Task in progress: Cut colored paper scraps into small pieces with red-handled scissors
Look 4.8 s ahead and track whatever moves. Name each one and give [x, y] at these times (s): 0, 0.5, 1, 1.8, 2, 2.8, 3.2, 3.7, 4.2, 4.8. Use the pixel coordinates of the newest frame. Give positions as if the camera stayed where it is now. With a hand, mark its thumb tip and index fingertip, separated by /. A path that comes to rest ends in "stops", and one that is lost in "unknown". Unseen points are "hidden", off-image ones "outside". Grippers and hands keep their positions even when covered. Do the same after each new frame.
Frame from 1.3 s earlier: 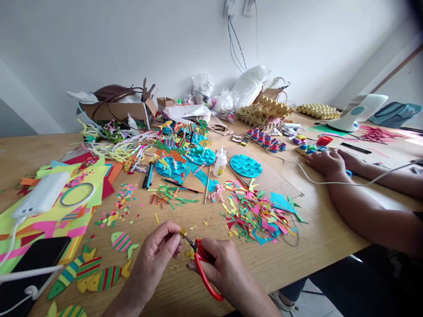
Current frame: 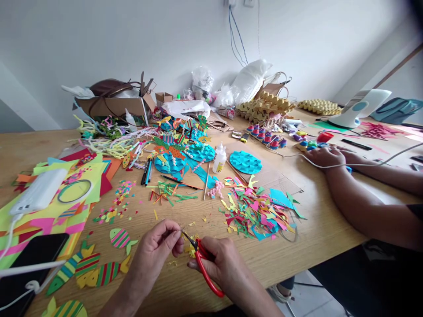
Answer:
red-handled scissors: [201, 257] [209, 257] [194, 236] [197, 228] [198, 228] [197, 253] stops
left hand: [182, 231]/[181, 239] [184, 234]/[183, 235] [187, 241]/[186, 249] [183, 235]/[183, 246] [186, 233]/[185, 244] [177, 232]/[177, 244] [178, 235]/[176, 246] [177, 234]/[177, 243] [177, 234]/[179, 242] [178, 236]/[180, 246]
right hand: [186, 257]/[207, 265] [192, 260]/[206, 264] [191, 237]/[195, 242] [189, 231]/[191, 231] [188, 229]/[193, 231] [183, 258]/[203, 258] [182, 257]/[205, 259] [183, 258]/[207, 261] stops

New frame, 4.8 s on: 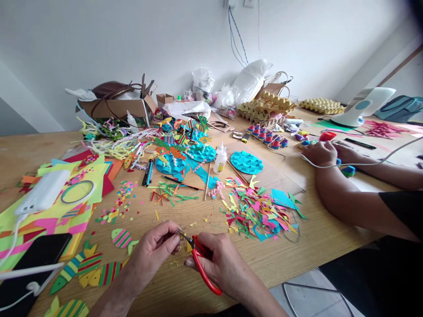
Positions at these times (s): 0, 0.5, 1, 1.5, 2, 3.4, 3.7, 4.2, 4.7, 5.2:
red-handled scissors: [199, 255] [200, 257] [198, 257] [197, 255] [199, 256] [199, 257] [200, 257] [200, 260] [198, 233] [199, 232]
small yellow paper scrap: [180, 232] [182, 234] [183, 232] [184, 232] [181, 231] [180, 234] [179, 233] [174, 233] [182, 241] [184, 241]
right hand: [183, 259]/[205, 262] [184, 260]/[207, 262] [185, 262]/[202, 262] [183, 258]/[202, 259] [182, 259]/[206, 262] [181, 260]/[205, 265] [183, 260]/[206, 266] [189, 266]/[206, 267] [189, 240]/[192, 237] [186, 239]/[193, 236]

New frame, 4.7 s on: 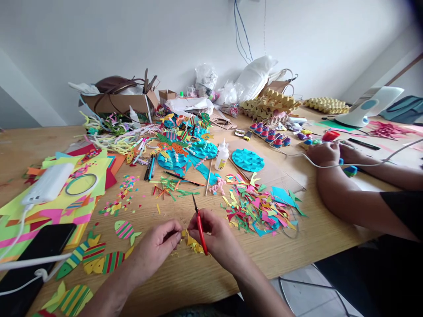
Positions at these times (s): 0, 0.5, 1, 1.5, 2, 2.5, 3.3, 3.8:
red-handled scissors: [200, 226] [200, 225] [199, 232] [198, 248] [198, 247] [200, 249] [220, 243] [220, 251]
small yellow paper scrap: [184, 233] [186, 234] [185, 232] [181, 226] [182, 226] [180, 227] [111, 207] hidden
left hand: [181, 233]/[178, 244] [184, 234]/[182, 245] [184, 230]/[182, 242] [180, 225]/[180, 236] [180, 228]/[180, 239] [178, 228]/[178, 240] [109, 206]/[107, 211] [127, 204]/[130, 205]
right hand: [191, 233]/[193, 230] [188, 231]/[194, 228] [190, 232]/[199, 236] [185, 251]/[203, 253] [184, 249]/[206, 253] [187, 251]/[207, 257] [212, 245]/[221, 253] [222, 246]/[223, 255]

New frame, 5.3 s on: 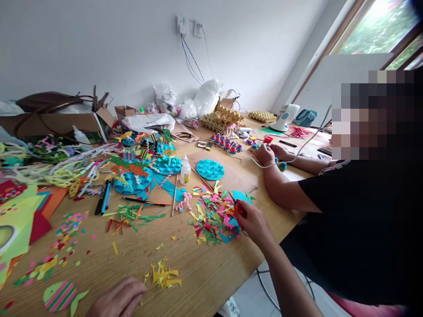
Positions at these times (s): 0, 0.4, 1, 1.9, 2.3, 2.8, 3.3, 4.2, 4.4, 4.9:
red-handled scissors: [237, 210] [238, 216] [226, 232] [215, 232] [214, 230] [219, 229] [208, 263] [212, 246] [212, 244] [212, 238]
light green paper scrap: hidden hidden [198, 221] [188, 229] [190, 228] [184, 231] [192, 230] [195, 232] [192, 233] [174, 232]
right hand: [235, 210]/[237, 214] [230, 214]/[234, 220] [226, 227]/[222, 232] [200, 230]/[201, 227] [196, 234]/[203, 232] [213, 228]/[217, 234] [197, 253]/[203, 270] [198, 248]/[202, 244] [197, 244]/[203, 244] [207, 234]/[216, 242]

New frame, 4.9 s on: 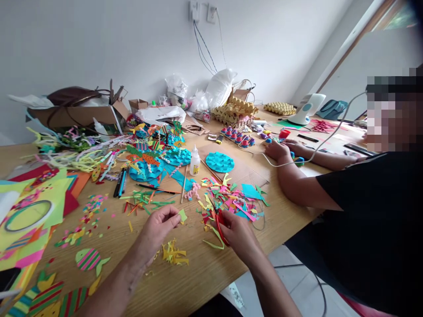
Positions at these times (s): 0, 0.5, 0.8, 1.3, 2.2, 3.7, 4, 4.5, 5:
red-handled scissors: [219, 225] [205, 226] [196, 224] [190, 226] [177, 250] [183, 254] stops
light green paper scrap: [182, 216] [178, 221] [176, 224] [168, 228] [164, 219] [164, 224] [167, 228] [168, 230] [167, 232]
left hand: [182, 216]/[180, 223] [176, 222]/[175, 227] [177, 227]/[175, 234] [173, 231]/[172, 236] [165, 222]/[167, 228] [165, 227]/[165, 234] [167, 230]/[166, 239] [165, 229]/[165, 231] [167, 233]/[169, 240]
right hand: [214, 221]/[222, 229] [189, 229]/[194, 224] [180, 227]/[186, 225] [172, 227]/[180, 227] [167, 248]/[179, 250] [169, 250]/[186, 259] [168, 251]/[187, 257] [169, 253]/[188, 261] [169, 256]/[185, 262]

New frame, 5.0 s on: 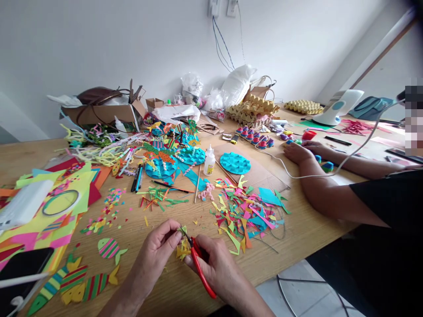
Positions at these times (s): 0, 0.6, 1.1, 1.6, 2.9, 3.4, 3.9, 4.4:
left hand: [183, 232]/[184, 239] [181, 233]/[184, 241] [177, 233]/[179, 236] [181, 233]/[181, 239] [180, 237]/[181, 247] [176, 235]/[177, 242] [177, 234]/[177, 242] [179, 237]/[180, 245]

